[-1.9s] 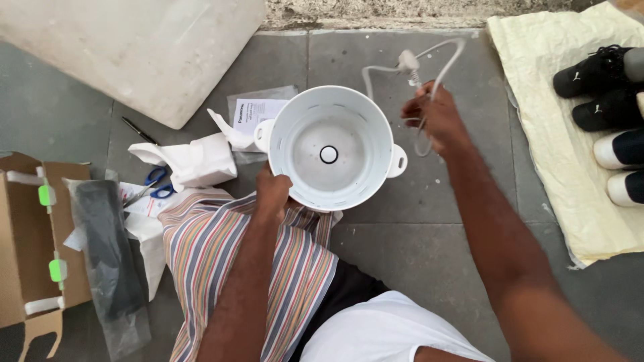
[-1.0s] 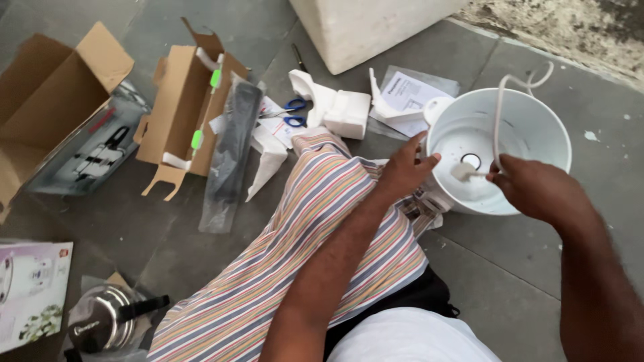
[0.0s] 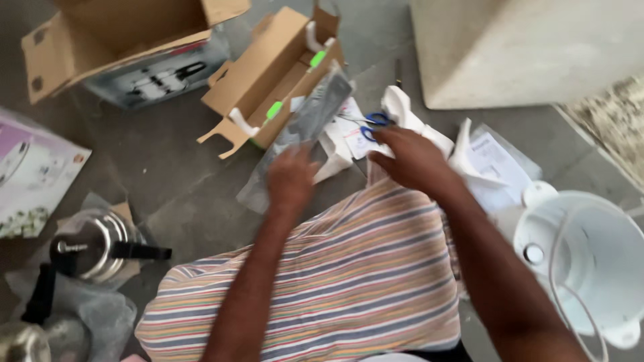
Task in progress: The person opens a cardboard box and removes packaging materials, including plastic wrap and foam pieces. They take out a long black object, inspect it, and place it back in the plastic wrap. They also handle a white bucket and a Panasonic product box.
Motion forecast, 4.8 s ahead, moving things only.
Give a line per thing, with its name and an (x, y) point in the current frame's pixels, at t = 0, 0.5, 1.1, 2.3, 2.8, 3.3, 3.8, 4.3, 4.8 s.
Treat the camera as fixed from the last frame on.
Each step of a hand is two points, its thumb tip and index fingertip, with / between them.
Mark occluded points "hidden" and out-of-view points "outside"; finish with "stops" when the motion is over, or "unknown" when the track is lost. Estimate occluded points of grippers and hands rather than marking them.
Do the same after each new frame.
long cardboard box with green tabs: (280, 80) (280, 80) (280, 80) (274, 56) (272, 82) (295, 58) stops
large open pressure cooker box: (136, 45) (136, 45) (136, 45) hidden (194, 42) (220, 6) stops
purple and white Panasonic box: (35, 176) (35, 176) (35, 176) (35, 176) (35, 176) (35, 176) outside (6, 141) outside
left hand: (318, 168)/(308, 148) (274, 191)/(264, 172) (118, 92)/(93, 59) unknown
right hand: (373, 157)/(376, 139) (280, 164)/(286, 144) (269, 155)/(253, 135) (267, 104)/(261, 104) (268, 128)/(253, 122) (236, 155)/(221, 138) outside (3, 138)/(17, 108) (20, 113)/(22, 63)

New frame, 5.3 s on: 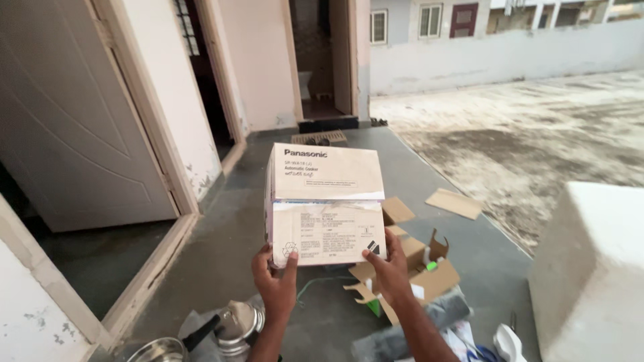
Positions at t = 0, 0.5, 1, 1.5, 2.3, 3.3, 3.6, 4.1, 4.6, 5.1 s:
purple and white Panasonic box: (326, 206) (332, 211) (311, 250) (299, 268) (310, 249) (319, 244) stops
left hand: (294, 256)/(276, 248) (303, 263)/(284, 252) (285, 271)/(265, 262) (288, 290)/(268, 280) (312, 284)/(290, 263) (400, 298)/(415, 281) (411, 306)/(424, 294) (433, 309)/(439, 306) (417, 306)/(430, 304) (411, 255)/(418, 228)
right hand: (365, 251)/(378, 230) (372, 258)/(382, 236) (360, 260)/(364, 245) (337, 252)/(340, 247) (356, 274)/(372, 247) outside outside outside outside (449, 300)/(454, 292)

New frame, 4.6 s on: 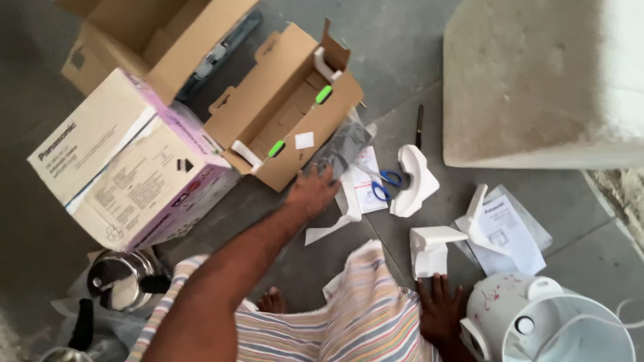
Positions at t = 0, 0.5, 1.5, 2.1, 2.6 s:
left hand: (321, 197)/(337, 181) (287, 293)/(291, 238) unknown
right hand: (415, 301)/(420, 275) (353, 280)/(361, 258) unknown

